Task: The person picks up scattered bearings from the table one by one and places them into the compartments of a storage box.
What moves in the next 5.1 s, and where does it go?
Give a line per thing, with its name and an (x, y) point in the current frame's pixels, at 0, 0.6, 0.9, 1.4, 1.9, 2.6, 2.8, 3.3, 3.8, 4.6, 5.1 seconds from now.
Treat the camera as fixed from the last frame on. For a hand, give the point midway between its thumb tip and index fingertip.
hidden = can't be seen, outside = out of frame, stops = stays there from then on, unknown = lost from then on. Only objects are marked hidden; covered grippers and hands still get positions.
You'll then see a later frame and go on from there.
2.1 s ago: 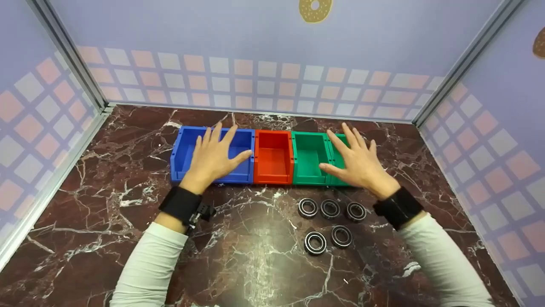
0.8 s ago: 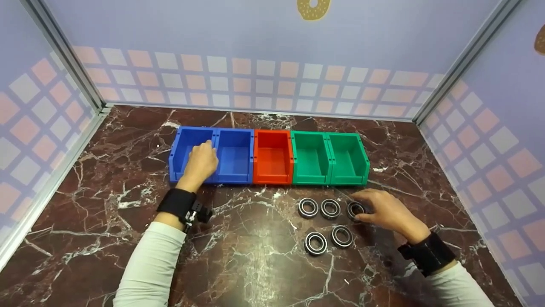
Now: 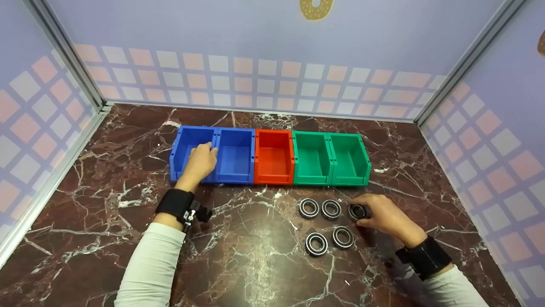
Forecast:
black and silver ball bearing: (359, 211) (357, 211) (358, 211) (357, 210) (360, 200) (360, 178) (359, 173) (356, 156) (354, 148) (352, 147) (348, 149)
right hand: (349, 208) (349, 208) (348, 208) (349, 207) (352, 199) (352, 177) (352, 170) (348, 154) (346, 147) (344, 146) (340, 148)

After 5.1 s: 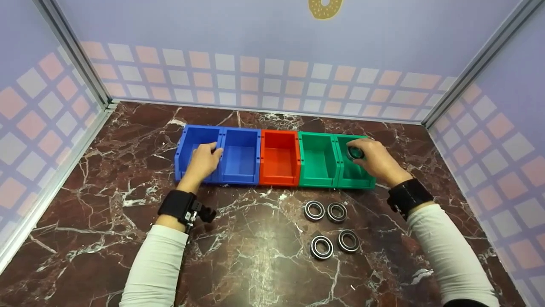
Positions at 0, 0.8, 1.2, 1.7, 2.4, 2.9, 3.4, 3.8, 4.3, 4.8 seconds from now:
black and silver ball bearing: (356, 152) (352, 155) (351, 156) (350, 159) (349, 162) stops
right hand: (347, 150) (344, 152) (343, 153) (342, 155) (341, 158) (342, 161) (343, 162) (343, 162) (342, 158) (349, 168)

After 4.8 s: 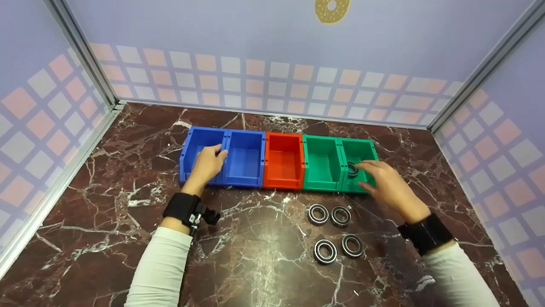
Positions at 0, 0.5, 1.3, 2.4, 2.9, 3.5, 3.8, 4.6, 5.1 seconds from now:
right hand: (353, 172) (343, 199) (341, 231) (340, 246) (340, 247) (340, 247) (340, 247) (341, 247) (345, 244)

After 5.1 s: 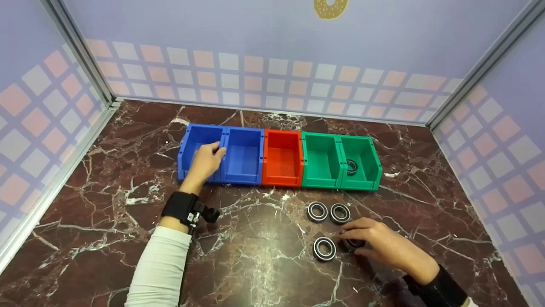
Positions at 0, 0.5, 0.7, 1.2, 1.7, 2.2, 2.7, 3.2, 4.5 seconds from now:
black and silver ball bearing: (355, 240) (355, 234) (353, 229) (350, 220) (349, 210) (347, 195) (343, 183) (339, 171) (330, 154)
right hand: (344, 241) (345, 235) (343, 231) (338, 222) (339, 212) (336, 197) (333, 186) (330, 174) (321, 158)

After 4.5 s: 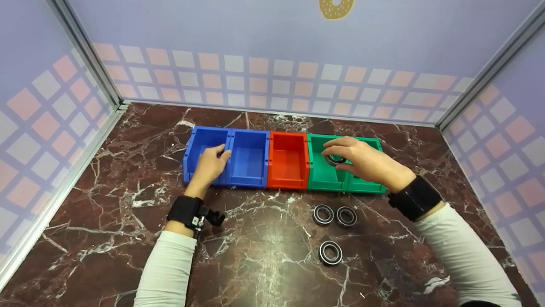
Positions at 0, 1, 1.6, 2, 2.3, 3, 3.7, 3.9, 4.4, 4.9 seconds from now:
black and silver ball bearing: (336, 157) (332, 155) (330, 157) (327, 157) (326, 159) (324, 163) (323, 165) stops
right hand: (327, 160) (322, 157) (321, 159) (319, 160) (317, 161) (315, 163) (314, 165) (314, 166) stops

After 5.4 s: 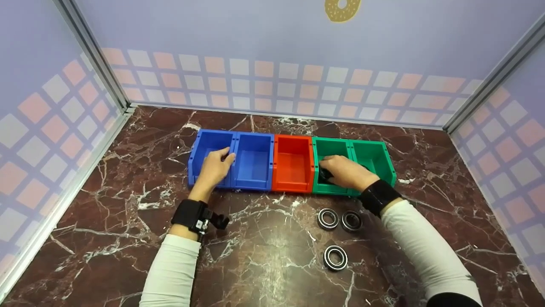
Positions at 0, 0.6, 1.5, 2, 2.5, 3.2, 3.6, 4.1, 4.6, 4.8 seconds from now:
right hand: (322, 174) (323, 174) (322, 174) (326, 173) (339, 183) (344, 212) (345, 223) stops

